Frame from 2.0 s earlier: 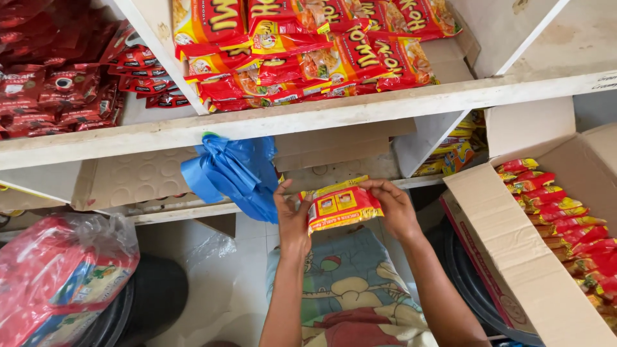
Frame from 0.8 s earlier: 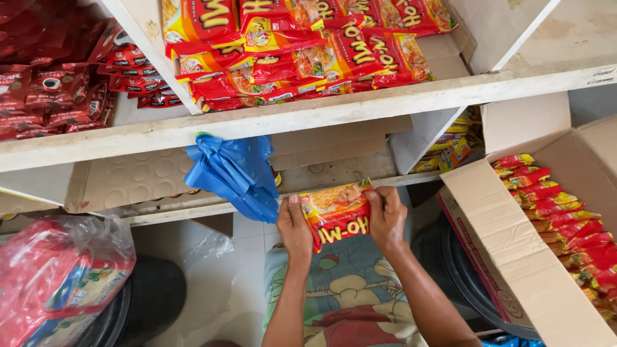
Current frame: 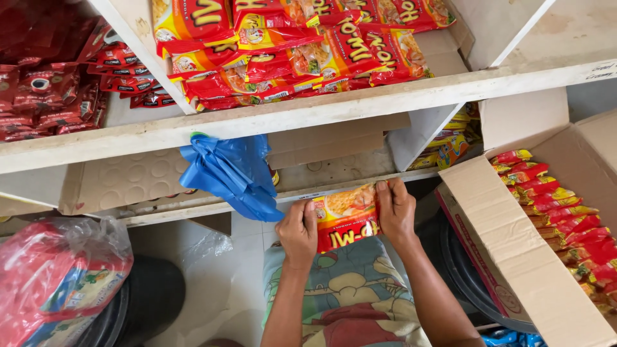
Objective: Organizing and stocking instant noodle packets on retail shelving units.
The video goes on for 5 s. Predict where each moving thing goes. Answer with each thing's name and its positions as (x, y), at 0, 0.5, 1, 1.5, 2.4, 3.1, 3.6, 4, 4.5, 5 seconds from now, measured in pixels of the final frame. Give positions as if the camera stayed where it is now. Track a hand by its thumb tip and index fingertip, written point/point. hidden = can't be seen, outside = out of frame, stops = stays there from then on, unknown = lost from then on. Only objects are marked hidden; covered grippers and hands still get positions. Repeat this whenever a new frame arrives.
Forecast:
red and yellow Ho-Mi noodle packet: (345, 218) (344, 215) (342, 217) (343, 233) (325, 204) (333, 214) (337, 220) (343, 212) (340, 216) (340, 218)
left hand: (310, 202)/(308, 203) (303, 199)/(308, 204) (300, 199)/(304, 205) (313, 216)/(319, 207) (320, 217)/(311, 207) (299, 204)/(301, 201) (299, 207)/(298, 208) (305, 195)/(311, 204) (303, 208)/(305, 210) (303, 203)/(308, 204)
right hand: (380, 185)/(383, 192) (379, 186)/(381, 190) (375, 186)/(377, 187) (362, 191)/(365, 191) (380, 181)/(370, 173) (366, 195)/(359, 196) (374, 193)/(373, 196) (383, 183)/(376, 185) (373, 188)/(368, 197) (377, 189)/(371, 196)

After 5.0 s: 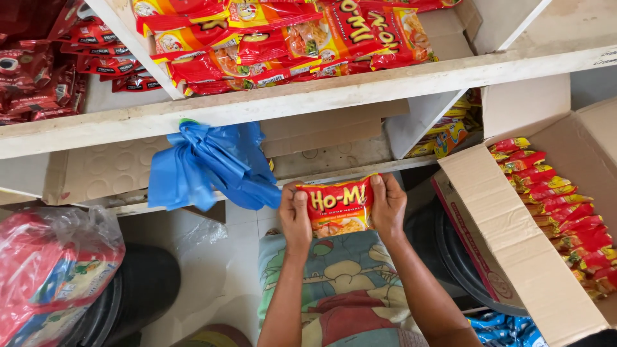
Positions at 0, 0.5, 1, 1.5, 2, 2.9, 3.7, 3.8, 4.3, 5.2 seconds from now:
red and yellow Ho-Mi noodle packet: (338, 206) (340, 207) (336, 200) (341, 180) (470, 93) (460, 25) (464, 34) (460, 40) (465, 33) (464, 36)
left hand: (301, 192)/(306, 193) (301, 189)/(304, 199) (292, 188)/(301, 193) (327, 191)/(303, 170) (379, 172)/(345, 138) (348, 190)/(341, 182) (384, 120)/(386, 114) (384, 119)/(385, 112) (374, 123)/(382, 112) (375, 126)/(383, 118)
right hand: (376, 177)/(370, 184) (376, 179)/(368, 188) (372, 185)/(366, 187) (391, 181)/(380, 163) (456, 125)/(469, 101) (471, 32)/(479, 19) (411, 37)/(424, 4) (406, 46)/(419, 15) (388, 32)/(400, 7) outside

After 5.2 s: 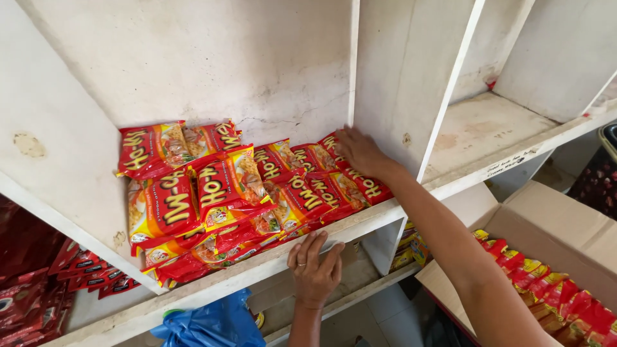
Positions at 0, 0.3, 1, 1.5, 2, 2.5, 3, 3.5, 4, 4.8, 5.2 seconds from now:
left hand: (337, 252)/(341, 244) (336, 251)/(340, 245) (338, 250)/(340, 245) (336, 249)/(340, 243) (336, 248)/(339, 243) (325, 232)/(327, 215) (312, 220)/(302, 196) (315, 236)/(309, 214) (375, 260)/(387, 247) (471, 343)/(486, 332) outside/(483, 338)
right hand: (336, 148)/(338, 131) (338, 144)/(338, 131) (338, 142)/(336, 129) (312, 170)/(308, 153) (281, 170)/(277, 154) (297, 166)/(293, 153) (325, 199)/(318, 184) (423, 242)/(417, 228) (604, 291)/(603, 283) (535, 334)/(531, 334) (530, 329)/(531, 329)

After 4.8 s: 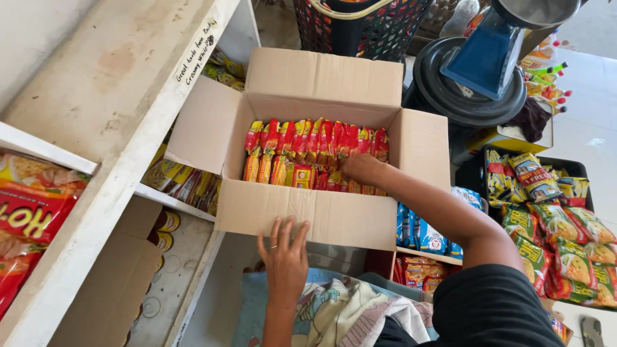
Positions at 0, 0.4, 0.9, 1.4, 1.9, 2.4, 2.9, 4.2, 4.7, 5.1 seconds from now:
red and yellow Ho-Mi noodle packet: hidden (336, 175) (284, 206) (217, 299) (194, 337) (204, 337) (208, 330) (217, 346) (221, 333) (244, 334)
left hand: (304, 242)/(307, 225) (306, 246)/(309, 229) (278, 248)/(270, 223) (208, 321)/(184, 308) outside outside outside outside outside (240, 345)/(232, 329)
right hand: (349, 172)/(347, 174) (342, 175)/(344, 174) (320, 208)/(313, 206) (222, 254)/(223, 254) (191, 287)/(199, 288) (198, 290)/(207, 291) (211, 293)/(200, 294) (208, 295)/(213, 294) (204, 285)/(208, 284) (196, 312)/(197, 309)

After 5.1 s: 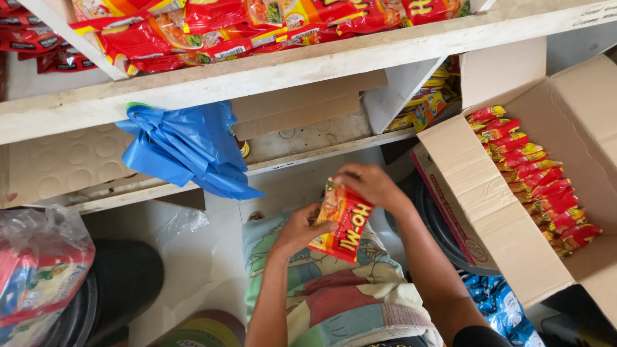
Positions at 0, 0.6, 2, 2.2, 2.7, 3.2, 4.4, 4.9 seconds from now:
red and yellow Ho-Mi noodle packet: (341, 222) (329, 209) (328, 206) (329, 208) (332, 208) (332, 208) (335, 193) (363, 140)
left hand: (334, 223)/(333, 211) (325, 216)/(322, 205) (295, 196)/(295, 196) (295, 197)/(301, 201) (296, 193)/(299, 202) (298, 190)/(304, 199) (298, 186)/(304, 183) (350, 165)/(343, 150)
right hand: (342, 175)/(339, 175) (346, 177)/(348, 179) (358, 180)/(357, 184) (357, 177)/(354, 185) (362, 178)/(362, 190) (363, 178)/(361, 189) (373, 172)/(370, 177) (425, 157)/(420, 135)

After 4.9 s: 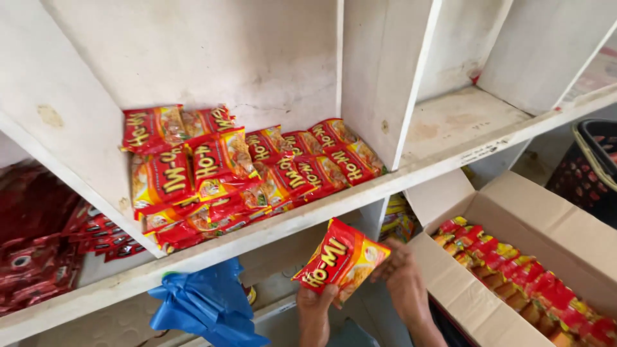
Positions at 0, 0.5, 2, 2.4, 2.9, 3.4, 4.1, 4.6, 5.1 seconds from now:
red and yellow Ho-Mi noodle packet: (341, 261) (338, 195) (305, 146) (262, 141) stops
left hand: (338, 286)/(329, 273) (350, 256)/(335, 235) (341, 293)/(344, 287) (388, 322)/(391, 315) outside outside outside outside outside
right hand: (395, 265)/(385, 247) (363, 204)/(366, 189) (318, 157)/(311, 142) (481, 234)/(475, 222) (512, 308)/(506, 303) (502, 331)/(496, 319) (478, 295)/(477, 284) (474, 296)/(460, 272) (480, 277)/(473, 273)

